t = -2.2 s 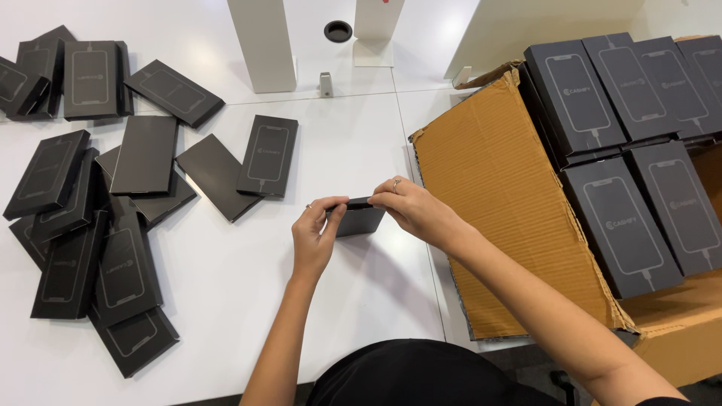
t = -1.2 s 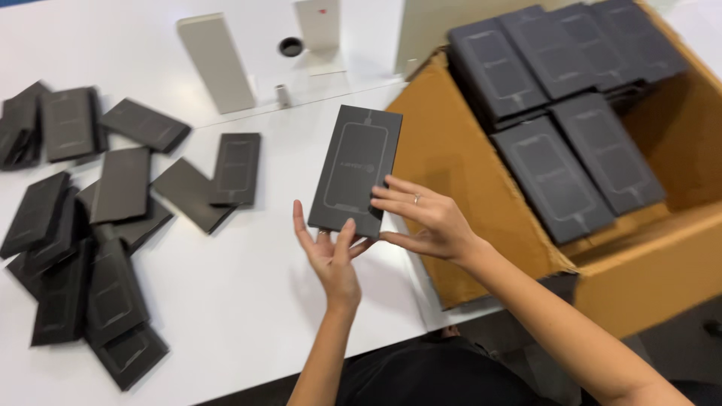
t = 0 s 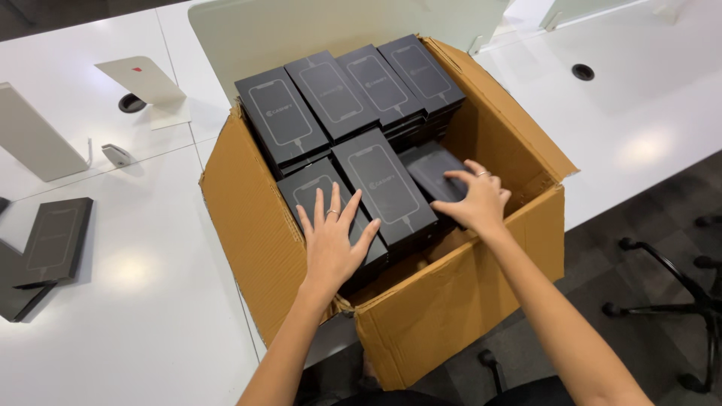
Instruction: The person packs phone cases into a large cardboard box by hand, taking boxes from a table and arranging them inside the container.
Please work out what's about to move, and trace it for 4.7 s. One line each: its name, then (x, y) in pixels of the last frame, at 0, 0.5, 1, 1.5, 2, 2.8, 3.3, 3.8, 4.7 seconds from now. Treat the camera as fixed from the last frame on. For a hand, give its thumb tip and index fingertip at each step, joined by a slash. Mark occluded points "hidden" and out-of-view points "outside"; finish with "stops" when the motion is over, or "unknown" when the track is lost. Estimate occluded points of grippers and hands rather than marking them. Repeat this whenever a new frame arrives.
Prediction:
black phone case box: (440, 175) (412, 176) (412, 181) hidden hidden hidden hidden hidden hidden
black phone case box: (54, 241) (54, 241) (54, 241) (54, 241) (54, 241) (54, 241) (97, 234) (120, 264) (50, 285)
left hand: (378, 224)/(357, 193) (375, 221)/(352, 192) (242, 251)/(217, 229) (99, 319)/(62, 317) (39, 321)/(6, 318) (51, 272)/(18, 269) (129, 278)/(118, 263) (147, 304)/(131, 288) (63, 291)/(59, 278)
right hand: (436, 209)/(449, 179) (426, 208)/(413, 186) (422, 140)/(430, 120) (163, 246)/(161, 188) (82, 302)/(63, 262) (119, 271)/(116, 247) (139, 280)/(141, 235) (153, 288)/(156, 269) (70, 277)/(70, 270)

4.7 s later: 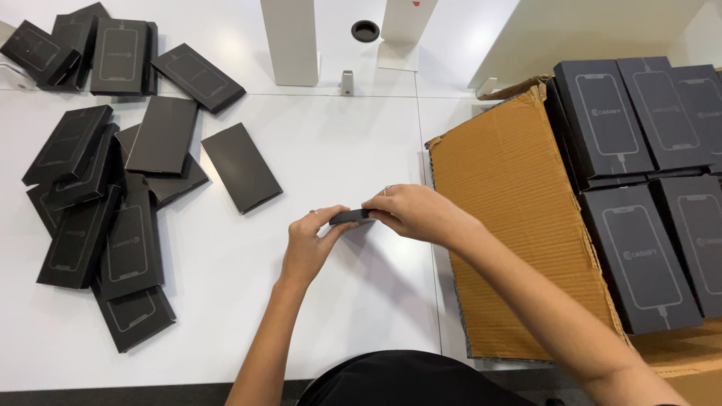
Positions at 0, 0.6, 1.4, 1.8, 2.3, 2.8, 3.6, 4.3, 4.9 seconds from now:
black phone case box: (353, 218) (354, 210) (360, 202) (340, 204) (375, 218) (369, 211) (363, 211) (363, 213) (360, 204)
left hand: (351, 225)/(347, 210) (360, 219)/(357, 203) (299, 199)/(300, 190) (291, 229)/(299, 223) (353, 228)/(325, 200) (356, 216)/(354, 200) (351, 214)/(350, 197) (344, 198)/(347, 207) (333, 189)/(329, 189)
right hand: (373, 217)/(367, 208) (389, 211)/(376, 207) (386, 221)/(396, 209) (393, 220)/(394, 204) (407, 208)/(399, 196) (388, 215)/(381, 201) (383, 211)/(372, 199) (379, 204)/(384, 198) (395, 202)/(381, 198)

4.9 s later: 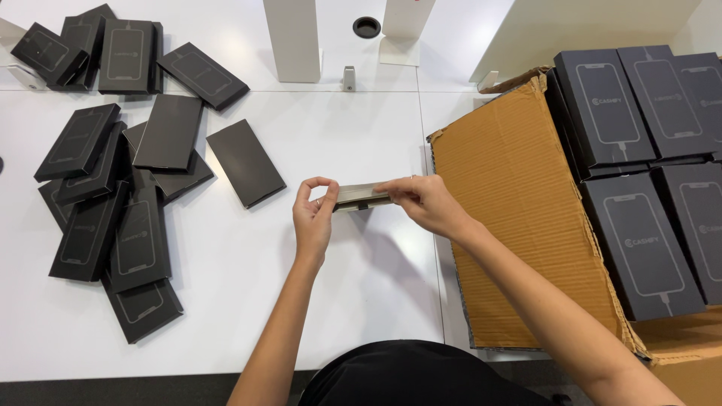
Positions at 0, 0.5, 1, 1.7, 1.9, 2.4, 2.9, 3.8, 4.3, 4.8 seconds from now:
black phone case box: (362, 198) (360, 196) (357, 198) (356, 187) (355, 188) (355, 187) (354, 192) (358, 180) (373, 189) (362, 191)
left hand: (335, 184)/(331, 184) (335, 199)/(334, 188) (337, 195)/(336, 189) (355, 197)/(340, 186) (367, 203)/(341, 195) (377, 211)/(352, 194) (380, 216)/(325, 177) (381, 201)/(352, 186) (353, 183)/(342, 180) (344, 187)/(334, 171)
right hand: (396, 196)/(382, 192) (392, 191)/(377, 188) (391, 192)/(375, 187) (386, 187)/(372, 179) (394, 192)/(372, 181) (386, 191)/(370, 182) (382, 200)/(372, 190) (390, 183)/(372, 176) (402, 172)/(406, 167) (385, 171)/(383, 165)

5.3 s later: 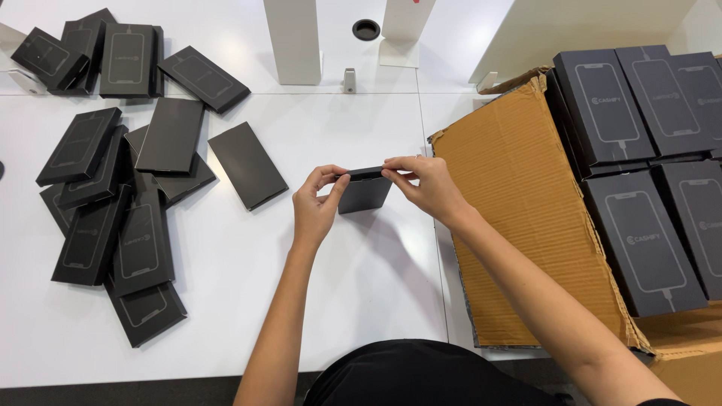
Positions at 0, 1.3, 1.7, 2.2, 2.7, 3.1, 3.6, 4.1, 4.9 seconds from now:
black phone case box: (364, 189) (414, 160) (565, 243) outside outside outside outside outside outside
left hand: (346, 176)/(344, 174) (394, 217)/(377, 180) (498, 250)/(503, 209) (720, 239)/(706, 209) outside/(703, 171) outside/(691, 176) outside outside (555, 250)/(549, 230)
right hand: (386, 173)/(384, 164) (441, 234)/(444, 228) (633, 232)/(666, 205) outside outside outside outside outside outside

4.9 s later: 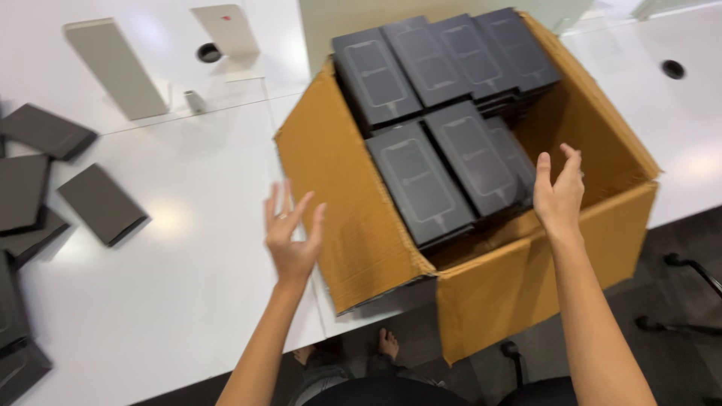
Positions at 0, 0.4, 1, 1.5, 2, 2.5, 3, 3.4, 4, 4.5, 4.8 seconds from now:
black phone case box: (103, 204) (103, 204) (103, 204) (189, 195) (221, 198) (199, 200) (192, 194) (188, 195) (171, 202) (173, 203) (164, 210)
left hand: (321, 210)/(311, 194) (209, 256)/(179, 246) (138, 221)/(97, 215) (233, 232)/(206, 213) (232, 228)/(207, 209) (195, 231)/(188, 213) (148, 212)/(145, 202) (120, 214)/(127, 209) (180, 215)/(165, 213) (164, 211)/(145, 187) (150, 211)/(144, 193)
right hand: (544, 154)/(566, 142) (323, 162)/(336, 128) (249, 234)/(261, 192) (247, 233)/(260, 191) (256, 232)/(262, 196) (210, 223)/(211, 190) (206, 200)/(219, 167) (223, 186)/(249, 163) (151, 215)/(172, 186) (174, 204)/(170, 192) (166, 207)/(156, 198)

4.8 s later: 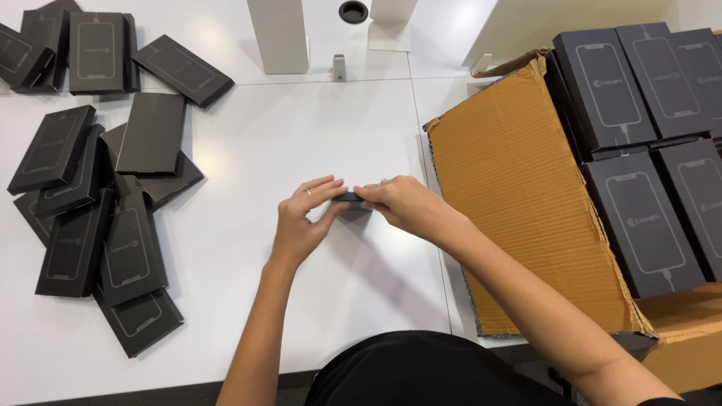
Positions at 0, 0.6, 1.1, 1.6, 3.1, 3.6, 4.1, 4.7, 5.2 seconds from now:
black phone case box: (352, 203) (357, 207) (357, 204) (360, 204) (351, 204) (346, 205) (343, 206) (342, 212) (342, 215)
left hand: (347, 205)/(346, 184) (342, 200)/(343, 191) (331, 185)/(335, 177) (341, 204)/(338, 180) (343, 222)/(347, 214) (342, 212)/(334, 207) (342, 213)/(319, 205) (315, 208)/(304, 203) (324, 211)/(321, 199)
right hand: (366, 203)/(353, 191) (372, 198)/(366, 189) (369, 202)/(372, 182) (391, 190)/(373, 177) (384, 202)/(371, 182) (386, 199)/(367, 182) (372, 212)/(365, 189) (368, 205)/(358, 187) (365, 209)/(358, 197)

